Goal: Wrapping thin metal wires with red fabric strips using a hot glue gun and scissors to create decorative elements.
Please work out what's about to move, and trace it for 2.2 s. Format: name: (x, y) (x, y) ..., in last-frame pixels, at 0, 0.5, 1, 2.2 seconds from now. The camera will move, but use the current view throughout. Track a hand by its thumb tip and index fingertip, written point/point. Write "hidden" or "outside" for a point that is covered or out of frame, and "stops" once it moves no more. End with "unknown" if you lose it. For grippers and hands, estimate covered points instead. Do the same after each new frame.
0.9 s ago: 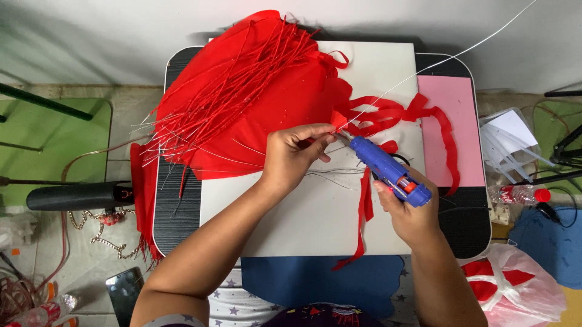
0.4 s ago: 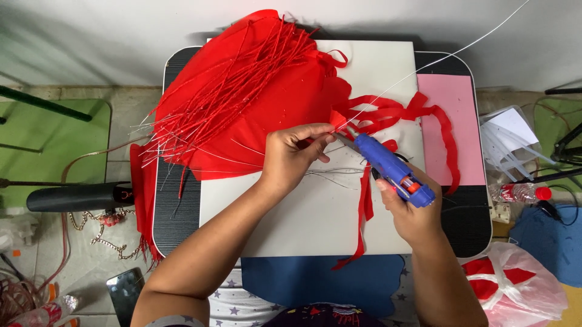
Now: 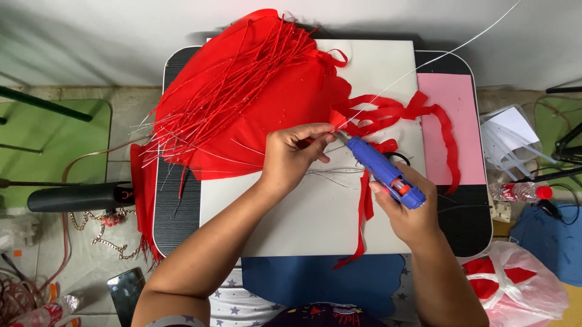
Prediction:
blue hot glue gun: (384, 170) (391, 165) (386, 166) (456, 122)
thin metal wire with red fabric strip: (401, 79) (400, 81) (396, 79) (381, 80)
right hand: (369, 179)/(380, 177) (379, 173)/(386, 174) (370, 177)/(386, 179) (437, 151)/(467, 132)

